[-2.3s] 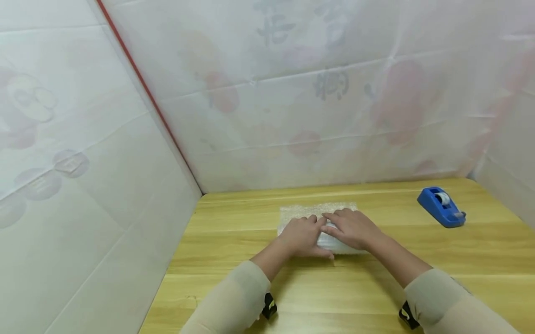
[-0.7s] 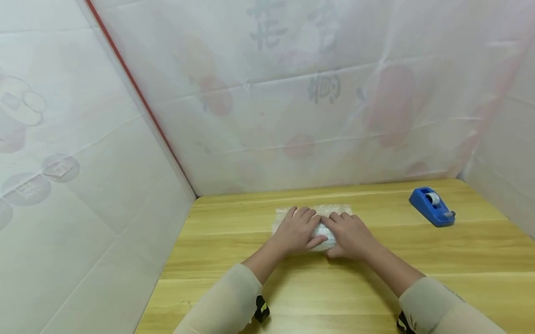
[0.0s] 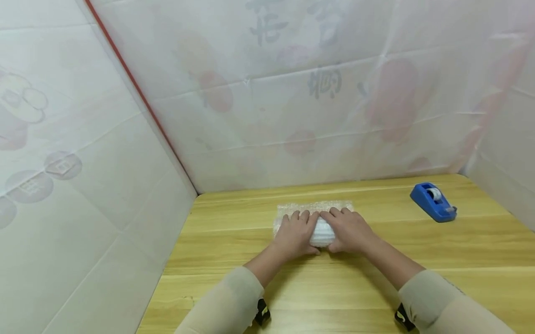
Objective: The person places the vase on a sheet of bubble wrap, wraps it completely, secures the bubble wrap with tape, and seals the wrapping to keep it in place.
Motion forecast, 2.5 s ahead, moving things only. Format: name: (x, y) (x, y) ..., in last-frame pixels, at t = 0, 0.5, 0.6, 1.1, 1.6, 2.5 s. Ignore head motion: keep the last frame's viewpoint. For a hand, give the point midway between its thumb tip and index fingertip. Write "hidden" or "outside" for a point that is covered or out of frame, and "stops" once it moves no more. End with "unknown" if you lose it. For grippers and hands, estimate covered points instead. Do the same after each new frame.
right hand: (329, 232) (328, 232) (328, 232) (328, 231) (328, 236) (322, 223)

